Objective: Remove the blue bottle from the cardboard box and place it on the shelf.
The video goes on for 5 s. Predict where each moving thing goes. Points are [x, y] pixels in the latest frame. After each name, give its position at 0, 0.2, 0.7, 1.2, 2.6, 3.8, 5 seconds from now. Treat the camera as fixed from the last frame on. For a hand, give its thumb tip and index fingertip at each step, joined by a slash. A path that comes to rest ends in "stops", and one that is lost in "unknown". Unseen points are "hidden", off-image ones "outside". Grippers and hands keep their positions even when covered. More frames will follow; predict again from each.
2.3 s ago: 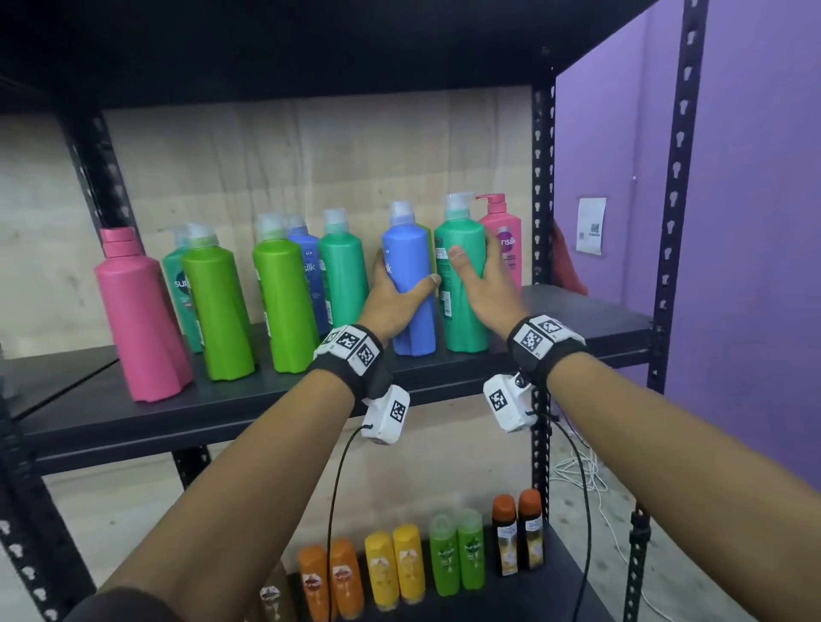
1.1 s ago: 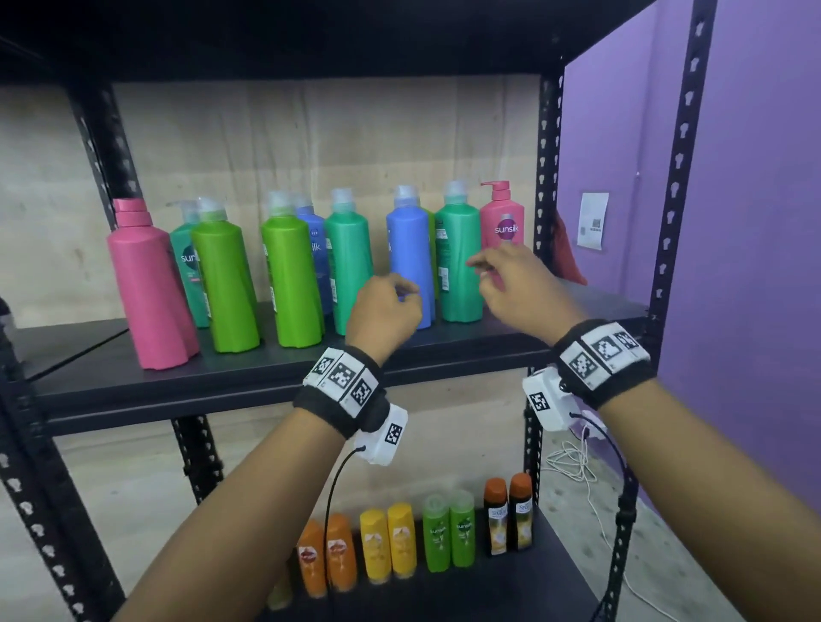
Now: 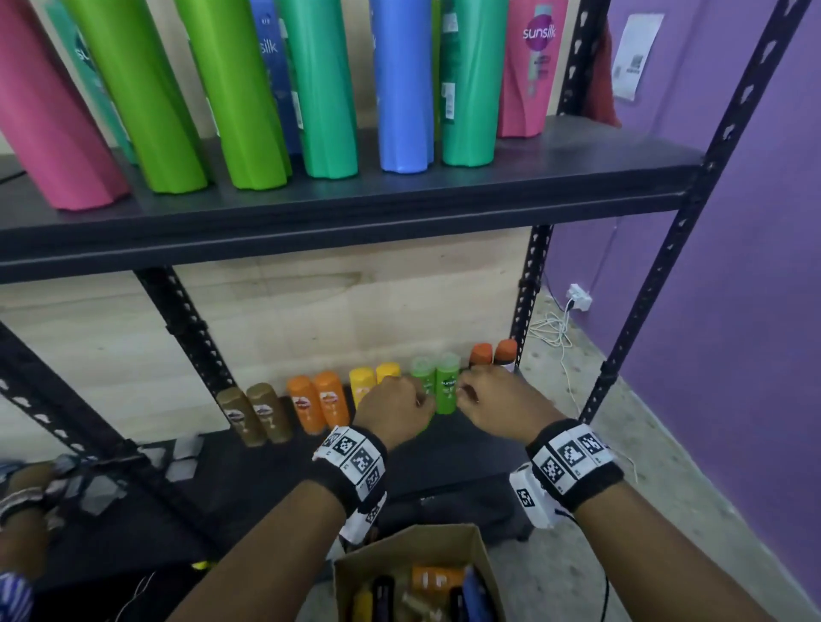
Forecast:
blue pump bottle: [475, 595] [475, 595] [475, 595] [475, 595] [473, 596] outside [432, 618]
left hand: [431, 395]/[420, 409] [425, 443]/[409, 461] [417, 548]/[405, 567] [414, 614]/outside outside [453, 621]/[446, 604] [431, 604]/[430, 613]
right hand: [461, 391]/[465, 402] [450, 446]/[459, 458] [460, 551]/[472, 573] outside [467, 614]/[481, 609] [456, 613]/outside [437, 608]/[432, 612]

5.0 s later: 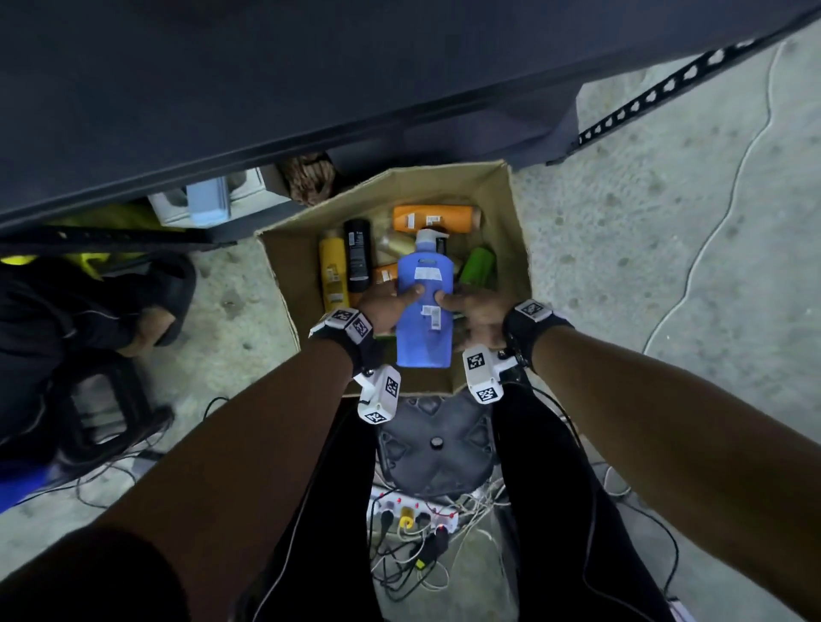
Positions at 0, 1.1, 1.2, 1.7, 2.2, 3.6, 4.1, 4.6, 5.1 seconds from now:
blue pump bottle: [425, 304] [485, 450] [493, 460] [573, 354] hidden hidden hidden hidden hidden
left hand: [423, 284]/[421, 288] [494, 437]/[485, 410] [501, 452]/[486, 411] [672, 401]/[630, 344] unknown
right hand: [433, 295]/[425, 298] [519, 427]/[497, 442] [533, 444]/[507, 455] [800, 385]/[690, 340] unknown

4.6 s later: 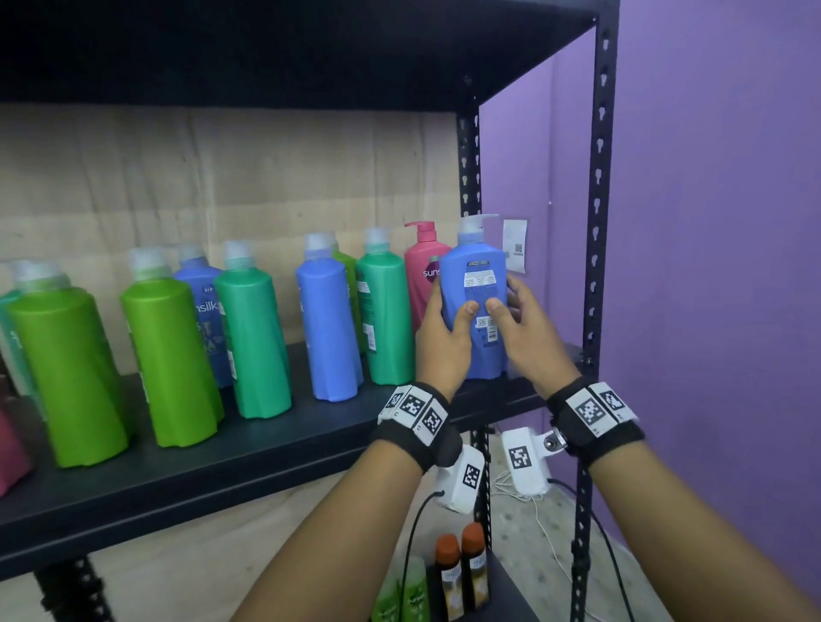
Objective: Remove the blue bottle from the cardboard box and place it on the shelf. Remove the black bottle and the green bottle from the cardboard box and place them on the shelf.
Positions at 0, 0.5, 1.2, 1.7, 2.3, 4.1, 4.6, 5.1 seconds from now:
left hand: [470, 302]/[450, 275] [463, 347]/[447, 302] [449, 334]/[459, 314] [495, 431]/[494, 437] outside outside outside outside
right hand: [491, 300]/[494, 277] [492, 318]/[494, 314] [490, 360]/[488, 344] [521, 430]/[514, 423] outside outside unknown

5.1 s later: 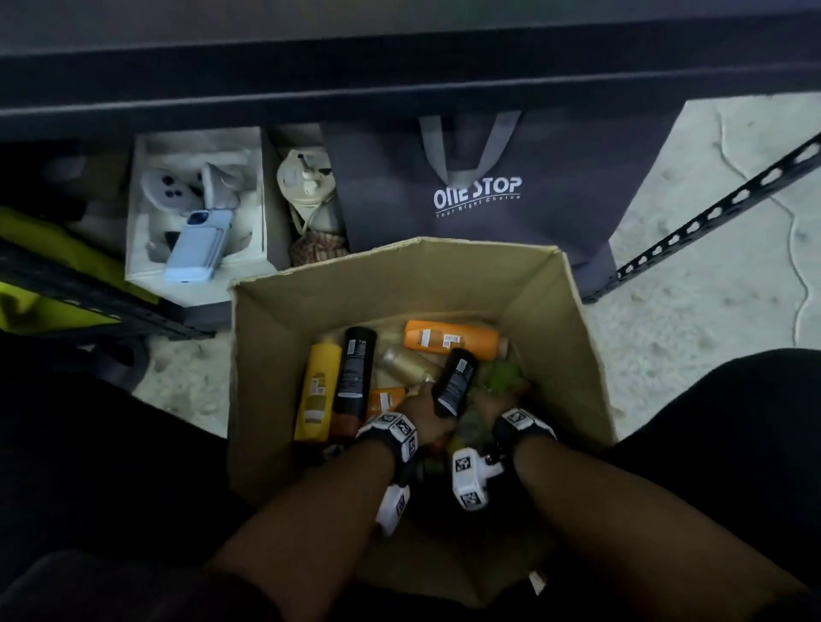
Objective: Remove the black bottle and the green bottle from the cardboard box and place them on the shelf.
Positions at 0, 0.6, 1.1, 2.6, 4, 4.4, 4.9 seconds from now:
black bottle with orange cap: [453, 385] [446, 379] [402, 359] hidden outside outside outside
green shampoo bottle: [491, 391] [480, 394] [450, 371] hidden outside outside outside
left hand: [458, 420]/[443, 389] [441, 375]/[419, 373] [405, 328]/[386, 330] unknown
right hand: [473, 394]/[504, 387] [471, 371]/[493, 354] [435, 342]/[457, 345] unknown

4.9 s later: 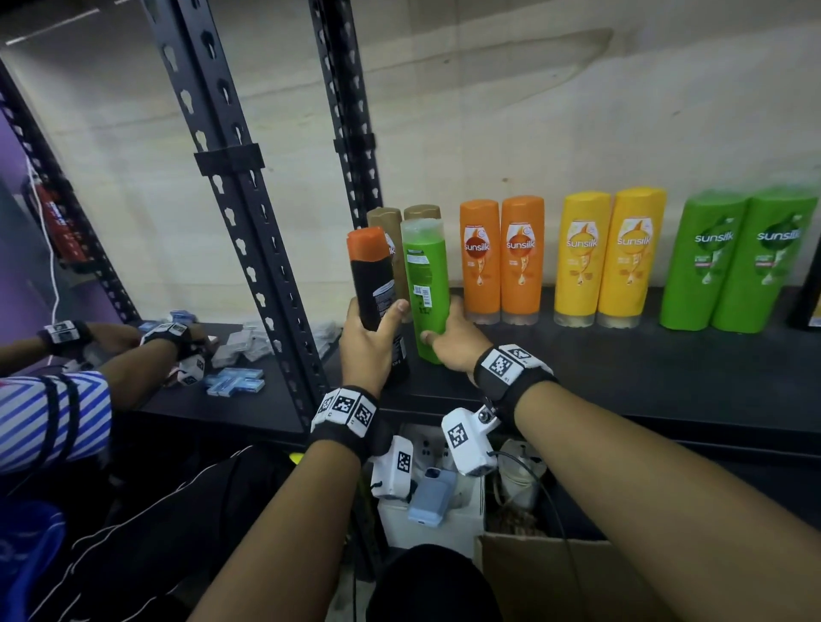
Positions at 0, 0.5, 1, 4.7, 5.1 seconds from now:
left hand: [399, 302]/[383, 295] [393, 300]/[378, 291] [393, 315]/[380, 314] unknown
right hand: [423, 331]/[444, 298] [422, 338]/[440, 320] [427, 347]/[444, 322] unknown

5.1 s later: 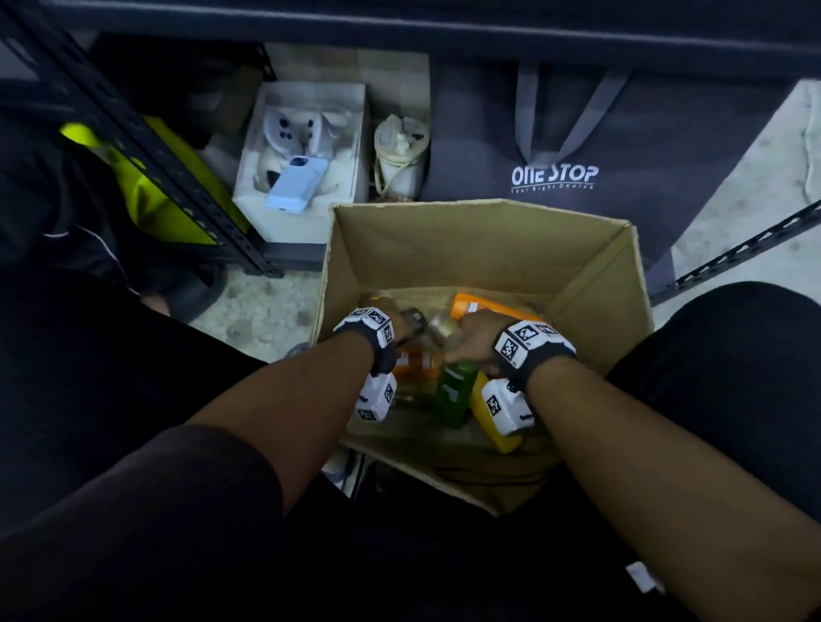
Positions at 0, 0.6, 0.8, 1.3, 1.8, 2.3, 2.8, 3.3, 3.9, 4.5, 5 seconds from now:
black bottle with orange cap: [409, 324] [408, 321] [408, 319] [412, 323] [410, 312] [410, 269] [399, 197] outside outside outside outside
green shampoo bottle: [454, 389] [434, 349] [436, 338] [432, 334] [436, 322] [444, 287] [452, 221] [464, 63] outside outside outside
left hand: [406, 326]/[394, 326] [411, 315]/[404, 325] [408, 323]/[404, 318] [414, 330]/[411, 306] [412, 312]/[400, 298] [422, 252]/[403, 241] [420, 142]/[391, 125] outside unknown
right hand: [439, 357]/[468, 353] [424, 322]/[463, 299] [426, 337]/[454, 307] [419, 352]/[440, 303] [424, 329]/[438, 296] [430, 281]/[444, 256] [453, 190]/[468, 161] outside unknown

